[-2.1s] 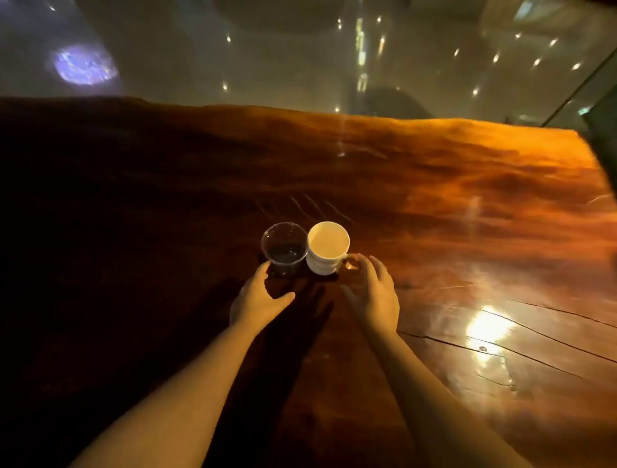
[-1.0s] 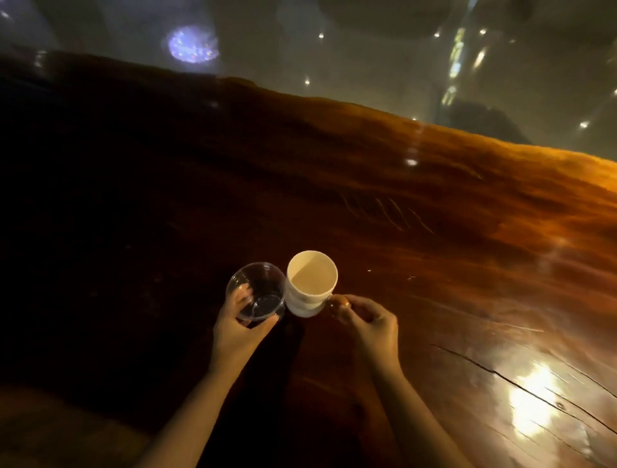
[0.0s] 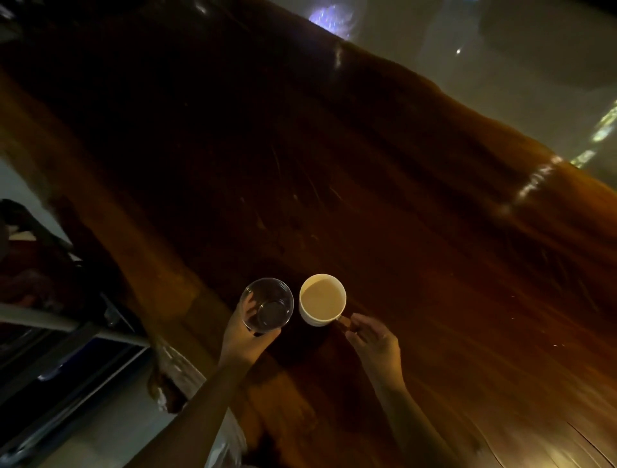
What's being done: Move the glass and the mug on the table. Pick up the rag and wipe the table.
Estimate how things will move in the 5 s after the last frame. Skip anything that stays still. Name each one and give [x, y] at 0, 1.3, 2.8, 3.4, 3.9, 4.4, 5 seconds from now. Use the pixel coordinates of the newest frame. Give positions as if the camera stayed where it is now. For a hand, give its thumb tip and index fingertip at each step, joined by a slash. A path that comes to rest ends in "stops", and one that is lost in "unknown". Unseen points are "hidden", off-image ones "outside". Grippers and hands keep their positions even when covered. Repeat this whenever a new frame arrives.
purple rag: hidden outside [574, 398] [548, 398] [555, 372] outside [522, 303]
left hand: [279, 332]/[253, 290] outside [549, 397]/[577, 381] [512, 343]/[521, 324] [463, 280]/[461, 256] [457, 282]/[454, 259] [461, 280]/[461, 256]
right hand: [347, 334]/[352, 314] outside [584, 416]/[593, 390] [557, 410]/[571, 382] [525, 371]/[533, 342] [616, 295]/outside [496, 299]/[501, 278]

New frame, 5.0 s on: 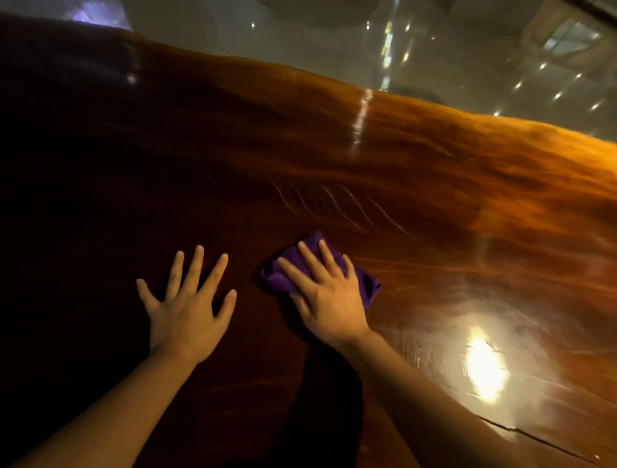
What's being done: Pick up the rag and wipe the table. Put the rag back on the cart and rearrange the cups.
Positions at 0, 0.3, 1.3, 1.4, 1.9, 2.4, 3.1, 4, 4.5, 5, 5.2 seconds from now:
purple rag: [318, 277] [325, 376] outside outside hidden hidden hidden hidden hidden hidden hidden
left hand: [233, 291]/[222, 254] [234, 290]/[222, 255] outside outside unknown
right hand: [287, 291]/[282, 257] [292, 408]/[283, 359] outside outside unknown

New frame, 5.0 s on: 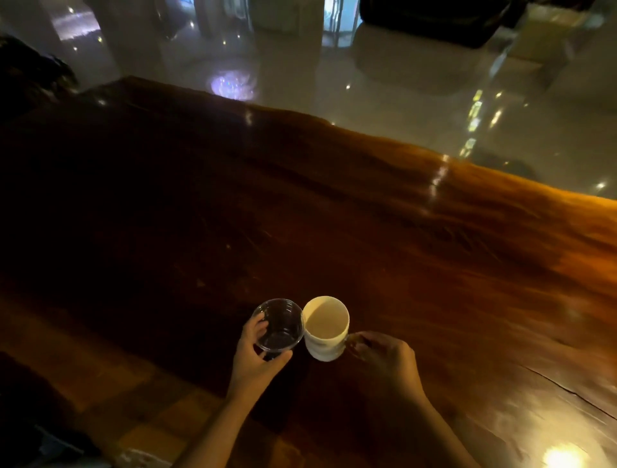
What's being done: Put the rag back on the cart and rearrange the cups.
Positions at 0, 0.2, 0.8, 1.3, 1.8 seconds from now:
clear plastic cup: [279, 326] [347, 307] [494, 259] stops
white mug with wooden handle: [325, 327] [407, 309] [560, 274] [543, 271] [544, 273]
left hand: [291, 357]/[265, 313] [359, 340]/[331, 292] [498, 284]/[481, 246] stops
right hand: [357, 348]/[350, 338] [441, 337]/[436, 327] [591, 295]/[592, 287] [576, 290]/[570, 284] [577, 292]/[571, 284]

